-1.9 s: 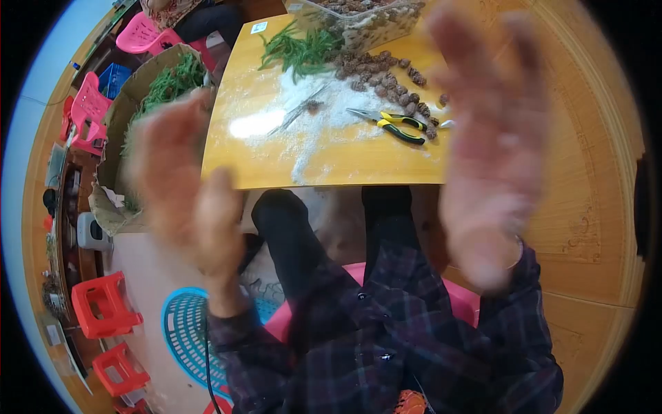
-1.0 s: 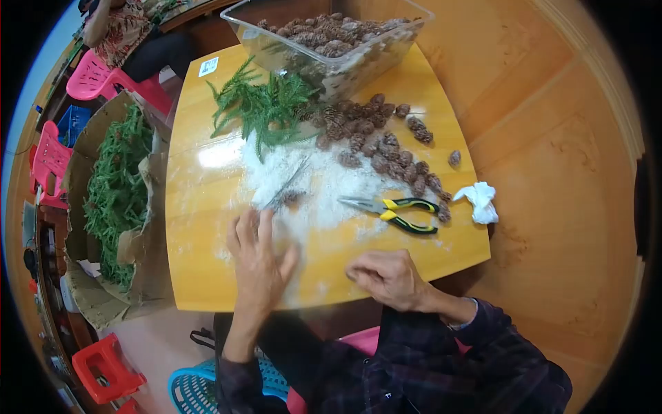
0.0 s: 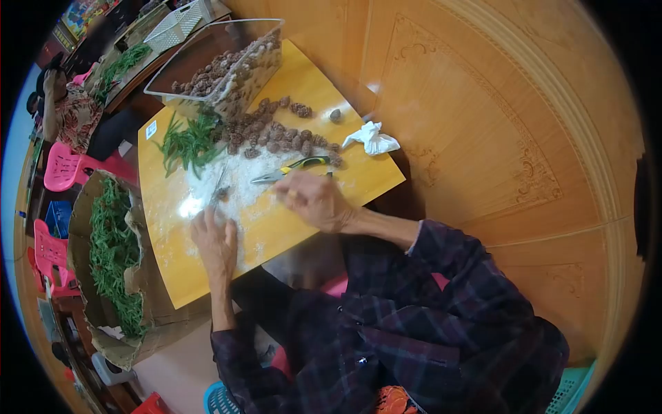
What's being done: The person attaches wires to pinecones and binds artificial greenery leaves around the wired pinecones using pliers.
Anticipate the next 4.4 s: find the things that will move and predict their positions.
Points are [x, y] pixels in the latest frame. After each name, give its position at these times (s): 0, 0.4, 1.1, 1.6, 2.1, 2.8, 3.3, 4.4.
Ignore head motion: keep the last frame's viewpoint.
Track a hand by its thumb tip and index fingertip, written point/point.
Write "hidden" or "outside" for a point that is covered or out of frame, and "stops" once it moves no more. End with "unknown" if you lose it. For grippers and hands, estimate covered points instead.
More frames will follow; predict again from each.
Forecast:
bundle of thin wires: [216, 188] [216, 188] [216, 188] [216, 188] [217, 189] [208, 193] [205, 199] [184, 202]
small brown pinecone: [335, 115] [336, 114] [311, 100] hidden hidden hidden hidden hidden
small brown pinecone: [297, 108] [297, 108] [292, 105] [285, 114] [285, 114] hidden hidden hidden
left hand: [228, 224]/[211, 207] [228, 225]/[209, 208] [225, 224]/[208, 208] [220, 223]/[203, 208] [203, 210]/[201, 210] [190, 212]/[187, 211] [189, 212]/[183, 202] [203, 202]/[199, 200]
right hand: [284, 200]/[282, 187] [321, 143]/[332, 116] [296, 99]/[305, 85] [302, 84]/[302, 84] [302, 84]/[298, 87] [299, 84]/[297, 90] [298, 86]/[297, 92] [306, 86]/[302, 86]

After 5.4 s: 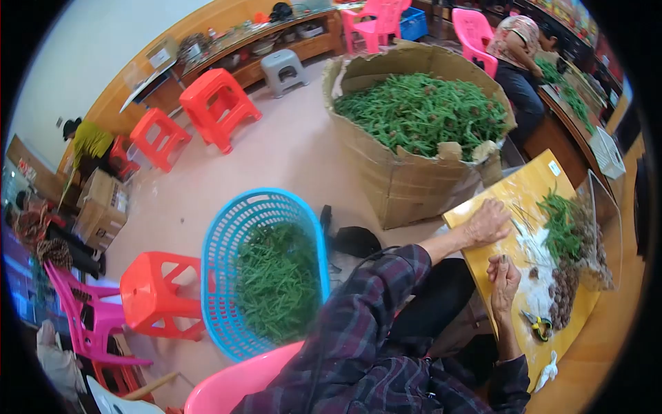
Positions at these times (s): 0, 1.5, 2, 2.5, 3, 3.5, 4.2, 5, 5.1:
bundle of thin wires: [520, 220] [524, 223] [530, 236] [516, 220] [517, 212] [513, 217] [517, 214] [521, 224] [521, 224]
left hand: [506, 232]/[502, 220] [509, 235]/[520, 227] [526, 244]/[536, 235] [532, 256]/[533, 252] [531, 247]/[534, 246] [532, 252]/[537, 251] [543, 244]/[542, 242] [538, 264]/[538, 262] [539, 266]/[539, 265]
right hand: [504, 258]/[492, 263] [523, 271]/[531, 262] [544, 262]/[547, 252] [557, 269]/[558, 261] [560, 283]/[562, 275] [558, 290]/[559, 285] [547, 279]/[546, 272] [560, 258]/[553, 256] [558, 260]/[552, 255]

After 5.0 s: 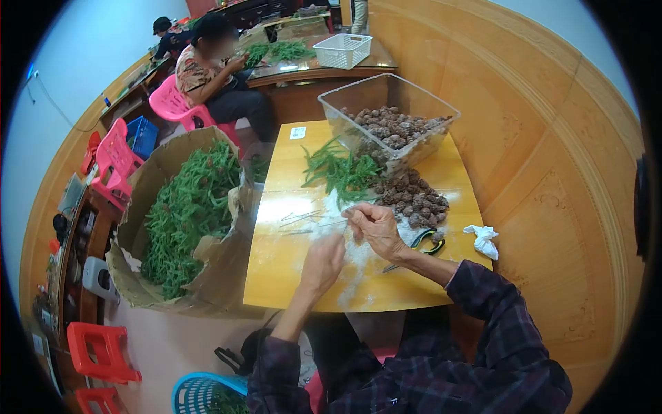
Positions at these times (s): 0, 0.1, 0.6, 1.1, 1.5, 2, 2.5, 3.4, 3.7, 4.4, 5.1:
left hand: [339, 242]/[339, 239] [341, 243]/[342, 241] [367, 256]/[370, 254] [376, 264]/[378, 263] [371, 272]/[369, 271] [345, 300]/[342, 298] [362, 318]/[355, 312] [376, 323]/[364, 314] [378, 330]/[369, 313] [390, 339]/[377, 332] [363, 339]/[357, 336]
right hand: [348, 216]/[342, 221] [347, 221]/[340, 223] [368, 232]/[358, 228] [378, 240]/[369, 235] [380, 258]/[370, 253] [354, 279]/[344, 267] [313, 312]/[302, 301] [312, 309]/[298, 303] [315, 313]/[302, 313] [341, 312]/[329, 311] [367, 333]/[359, 329]

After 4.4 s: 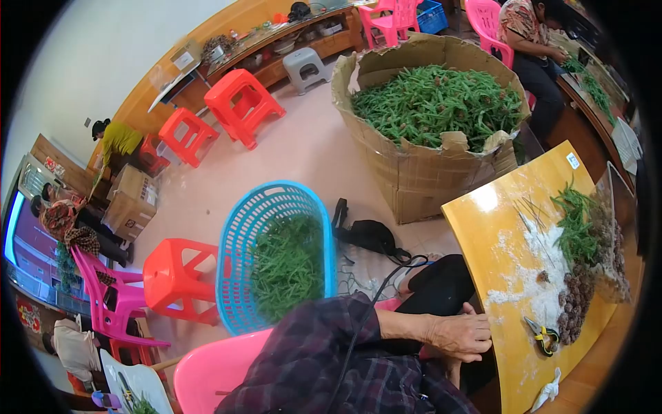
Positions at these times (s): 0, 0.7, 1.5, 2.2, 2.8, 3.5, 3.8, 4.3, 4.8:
single thin wire: hidden hidden [527, 318] [520, 323] [526, 320] [536, 326] [539, 327] [534, 323] [539, 316]
small brown pinecone: hidden hidden hidden [579, 284] [578, 288] [575, 280] [544, 314] [533, 315] [532, 311]
left hand: [474, 360]/[482, 346] [486, 340]/[487, 333] [548, 278]/[555, 275] [570, 271]/[576, 269] [570, 286]/[579, 286] [573, 279]/[579, 274] [541, 314]/[546, 312] [530, 314]/[535, 311] [525, 312]/[535, 303]
right hand: [479, 302]/[475, 291] [476, 337]/[476, 328] [518, 331]/[519, 324] [518, 332]/[521, 326] [518, 333]/[523, 326] [531, 340]/[532, 330] [538, 331]/[531, 325] [531, 331]/[527, 325] [531, 332]/[528, 322]

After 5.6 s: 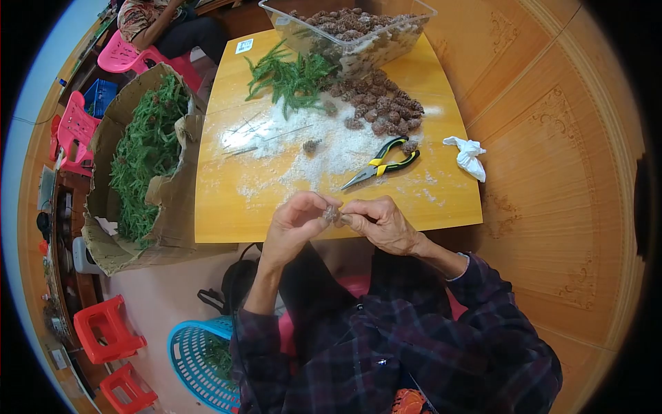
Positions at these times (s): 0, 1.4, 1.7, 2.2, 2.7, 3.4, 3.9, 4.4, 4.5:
single thin wire: [338, 214] [341, 215] [341, 216] [338, 209] [320, 194] [321, 194] [333, 207] [327, 195] [326, 193]
small brown pinecone: [331, 214] [335, 216] [335, 216] [334, 207] [330, 200] [329, 205] [337, 216] [335, 206] [333, 207]
left hand: [327, 220]/[327, 208] [332, 223]/[336, 210] [332, 220]/[336, 208] [329, 209]/[332, 196] [327, 203]/[327, 191] [327, 205]/[329, 199] [333, 219]/[339, 206] [335, 212]/[342, 200] [334, 207]/[341, 199]
right hand: [344, 220]/[337, 218] [349, 218]/[345, 217] [347, 219]/[342, 218] [348, 215]/[345, 216] [348, 213]/[347, 213] [342, 222]/[333, 214] [337, 231]/[318, 164] [336, 195]/[327, 167] [336, 187]/[329, 168]

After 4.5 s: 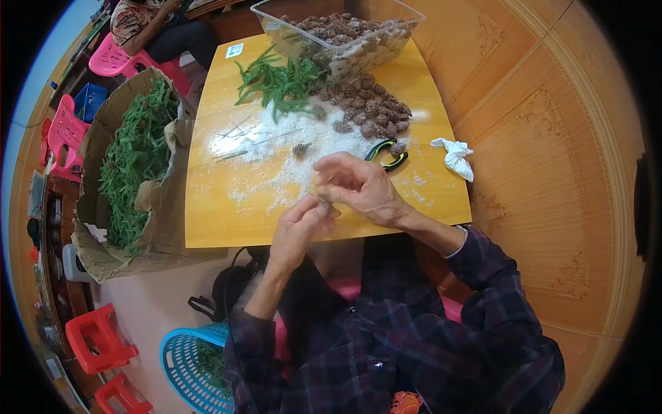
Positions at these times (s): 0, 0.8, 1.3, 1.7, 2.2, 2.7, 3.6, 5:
single thin wire: [317, 195] [320, 210] hidden hidden hidden hidden hidden hidden
small brown pinecone: [324, 209] [329, 223] [323, 232] [322, 236] [326, 235] [330, 233] [300, 210] hidden
left hand: [325, 208]/[331, 201] [322, 222]/[340, 223] [317, 230]/[346, 218] [315, 229]/[338, 225] [323, 214]/[333, 216] [322, 226]/[343, 232] [299, 217]/[311, 214] [352, 218]/[352, 216]
right hand: [327, 188]/[319, 169] [334, 216]/[338, 206] [336, 231]/[320, 230] [336, 233]/[336, 216] [326, 207]/[337, 200] [333, 227]/[337, 216] [297, 203]/[313, 202] [344, 175]/[347, 190]

